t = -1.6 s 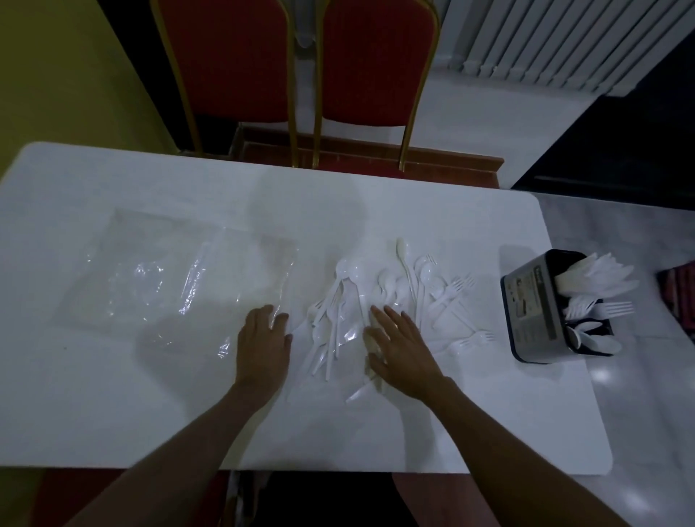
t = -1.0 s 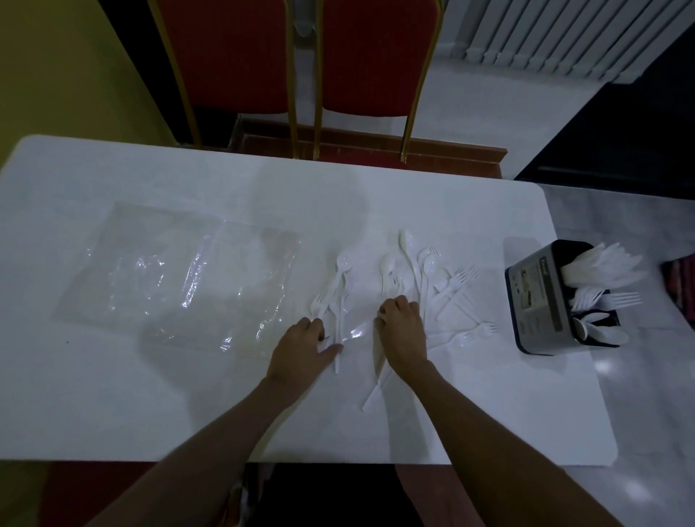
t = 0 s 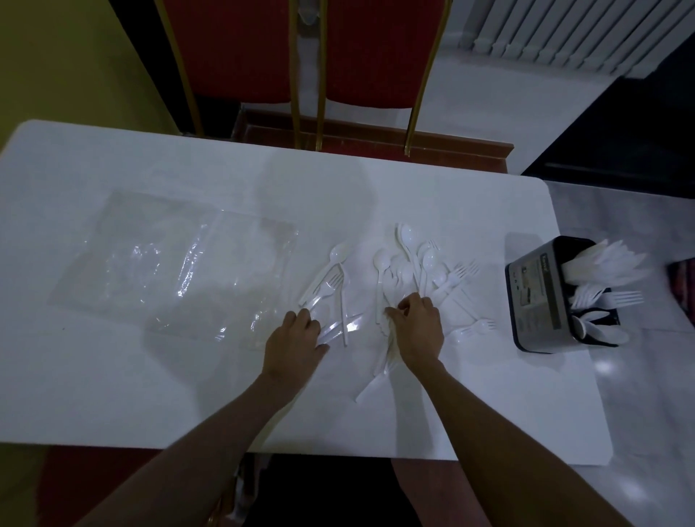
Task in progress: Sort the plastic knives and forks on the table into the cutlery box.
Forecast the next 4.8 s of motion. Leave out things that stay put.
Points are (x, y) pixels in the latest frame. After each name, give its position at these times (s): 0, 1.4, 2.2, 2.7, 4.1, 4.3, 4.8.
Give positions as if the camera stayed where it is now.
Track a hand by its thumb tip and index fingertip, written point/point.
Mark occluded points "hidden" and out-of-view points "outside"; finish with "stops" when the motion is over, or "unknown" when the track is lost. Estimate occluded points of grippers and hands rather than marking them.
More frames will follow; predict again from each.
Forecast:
white plastic knives: (339, 328) (345, 357) (355, 305) (347, 309) (561, 219) (559, 239) (568, 223)
white plastic knives: (393, 321) (424, 283) (419, 306) (421, 305) (627, 244) (593, 247) (586, 256)
left hand: (321, 358)/(308, 350) (360, 350)/(356, 358) (369, 321)/(364, 329) (358, 325)/(354, 330) (598, 242)/(591, 244) (594, 261)/(588, 259) (601, 243)/(593, 244)
right hand: (391, 306)/(401, 308) (415, 301)/(429, 299) (388, 342)/(406, 348) (396, 332)/(416, 333) (638, 256)/(644, 264) (606, 263)/(613, 266) (601, 274)/(606, 264)

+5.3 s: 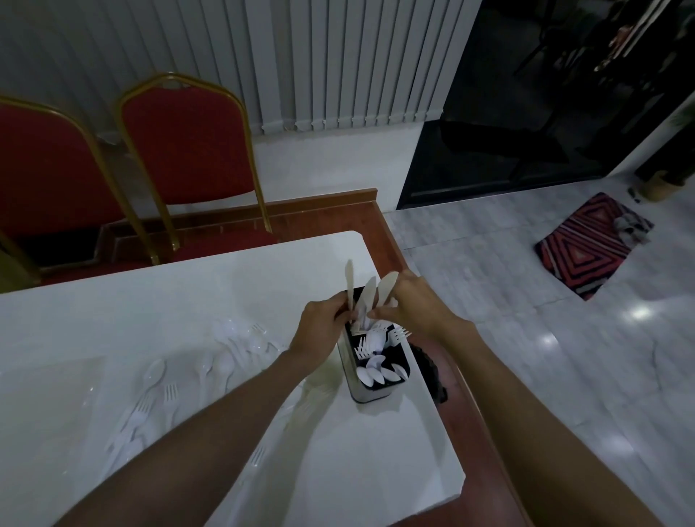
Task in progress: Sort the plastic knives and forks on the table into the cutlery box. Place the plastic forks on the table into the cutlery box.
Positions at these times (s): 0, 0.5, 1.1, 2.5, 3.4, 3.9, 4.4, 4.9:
white plastic knives: (351, 296) (358, 310) (357, 308) (385, 303) (385, 303) (385, 303) (385, 303) hidden
white plastic knives: (377, 298) (378, 295) (376, 299) (391, 304) (391, 304) (391, 304) (391, 304) hidden
left hand: (351, 309)/(353, 310) (350, 314)/(355, 311) (352, 312)/(346, 318) (249, 357)/(258, 343) (192, 425)/(191, 416) (197, 418)/(191, 424) (163, 439)/(154, 447) (143, 465)/(138, 470)
right hand: (367, 316)/(373, 311) (369, 298)/(374, 300) (359, 304)/(373, 297) (303, 311)/(291, 299) (243, 427)/(237, 421) (243, 373)/(246, 368) (240, 370)/(247, 368) (233, 404)/(240, 405)

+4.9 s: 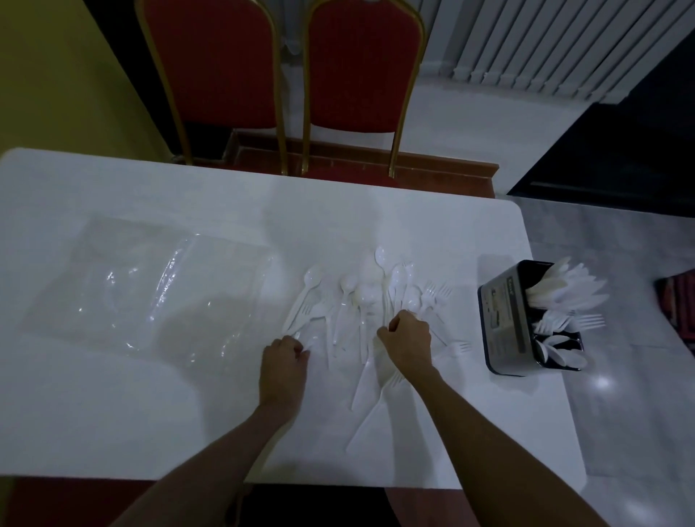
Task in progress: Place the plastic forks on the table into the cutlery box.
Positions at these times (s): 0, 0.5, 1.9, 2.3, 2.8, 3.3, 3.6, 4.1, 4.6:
white plastic forks: hidden (411, 363) (428, 337) (422, 333) (430, 313) (428, 315) (436, 324) (442, 326) (434, 334)
white plastic forks: hidden hidden hidden hidden (378, 313) (365, 304) (392, 303) (398, 316) (385, 317)
left hand: (305, 352)/(302, 354) (324, 368)/(315, 372) (341, 356)/(338, 331) (359, 343)/(358, 333) (392, 333)/(374, 328) (365, 316)/(358, 315) (389, 300)/(384, 308) (397, 320)/(389, 320) (386, 316)/(375, 319)
right hand: (383, 329)/(391, 333) (401, 328)/(408, 343) (422, 347)/(428, 341) (417, 332)/(422, 336) (424, 303)/(426, 317) (420, 321)/(433, 314) (434, 328)/(440, 336) (440, 330)/(449, 335) (433, 335)/(435, 340)

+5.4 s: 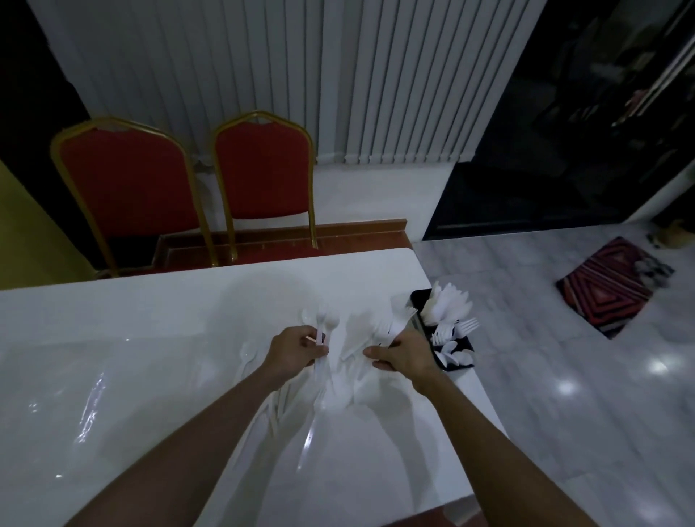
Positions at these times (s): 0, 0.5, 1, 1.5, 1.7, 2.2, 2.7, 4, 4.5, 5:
white plastic forks: (386, 335) (505, 307) (459, 327) stops
white plastic forks: (321, 339) (399, 304) (429, 319) (434, 323) (444, 330) (443, 336) stops
white plastic forks and spoon: hidden hidden (281, 362) (281, 362) (281, 362) (281, 362) (281, 362) (279, 382) (278, 387) (276, 381)
white plastic forks and spoon: hidden hidden (255, 396) (255, 396) (255, 396) (255, 396) (255, 396) (237, 411) stops
left hand: (329, 349)/(328, 343) (412, 311)/(409, 315) (438, 324)/(425, 340) (440, 326)/(433, 336) (437, 332)/(436, 338) (418, 341)/(427, 324) (318, 378)/(313, 381) (240, 402)/(229, 407) (236, 408)/(228, 417) (240, 416)/(228, 424)
right hand: (364, 354)/(382, 362) (484, 311)/(493, 327) (453, 337)/(467, 344) (456, 339)/(466, 342) (459, 339)/(465, 327) (470, 328)/(477, 305) (368, 370)/(372, 370) (269, 368)/(283, 369) (274, 387)/(285, 386) (259, 393)/(275, 396)

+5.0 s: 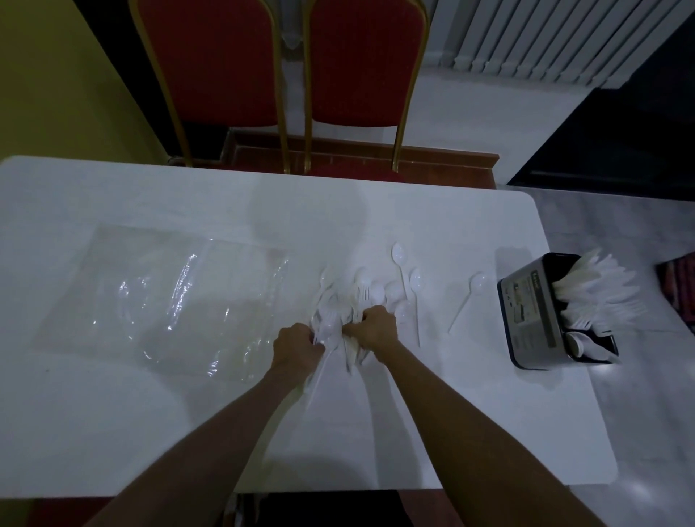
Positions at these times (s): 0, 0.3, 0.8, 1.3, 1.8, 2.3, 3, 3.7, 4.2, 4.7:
white plastic forks and spoon: (359, 317) (366, 331) (384, 339) (469, 294) outside (688, 290) (667, 289) (651, 300) (640, 293) (631, 303)
white plastic forks and spoon: (320, 339) (317, 341) (321, 339) (386, 291) (552, 273) (556, 278) (556, 281) (566, 299) (567, 309) (564, 306)
left hand: (320, 345)/(310, 352) (314, 344)/(305, 348) (327, 346)/(311, 343) (400, 289)/(393, 290) (558, 280)/(564, 288) (575, 286)/(566, 289) (580, 286)/(570, 288) (596, 307)/(571, 304) (586, 323)/(570, 324) (594, 327)/(567, 314)
right hand: (340, 326)/(354, 331) (362, 329)/(368, 327) (372, 352)/(383, 350) (450, 308)/(465, 320) (669, 305)/(670, 308) (660, 303)/(665, 306) (639, 307)/(651, 319) (621, 319)/(633, 315) (622, 312)/(633, 307) (613, 323)/(625, 315)

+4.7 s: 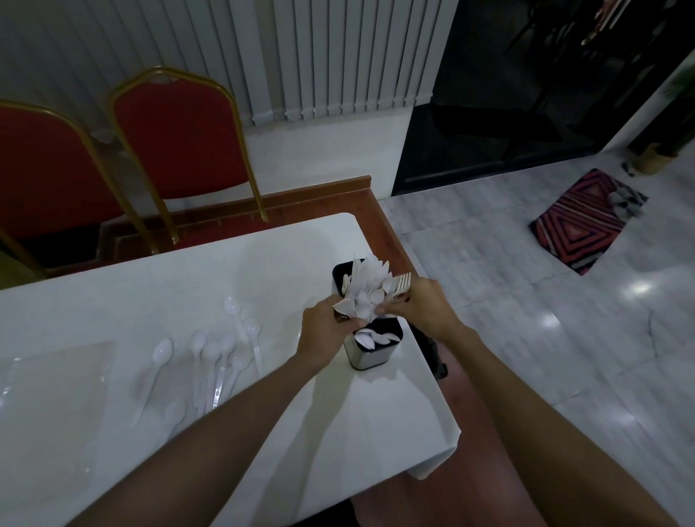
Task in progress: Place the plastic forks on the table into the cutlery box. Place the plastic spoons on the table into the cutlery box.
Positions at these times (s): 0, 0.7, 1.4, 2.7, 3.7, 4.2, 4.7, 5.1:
white plastic forks and spoon: (392, 289) (385, 304) hidden (386, 305) stops
white plastic forks and spoon: (350, 309) (358, 308) hidden (365, 310) stops
white plastic spoons: (153, 375) (153, 375) (153, 375) (167, 426) (181, 360) (159, 374) (221, 308) (328, 310)
white plastic spoons: (306, 323) (306, 323) (306, 323) (262, 349) (238, 311) (243, 324) (325, 310) (426, 299)
left hand: (364, 320)/(346, 316) (354, 311)/(351, 307) (288, 319)/(289, 306) (173, 444)/(156, 449) (194, 375)/(181, 380) (171, 387)/(156, 386) (241, 324)/(243, 322) (346, 322)/(343, 322)
right hand: (377, 312)/(386, 301) (374, 315)/(380, 292) (337, 296)/(333, 275) (247, 362)/(254, 366) (235, 323)/(237, 324) (228, 340)/(241, 346) (301, 322)/(310, 324) (408, 312)/(410, 313)

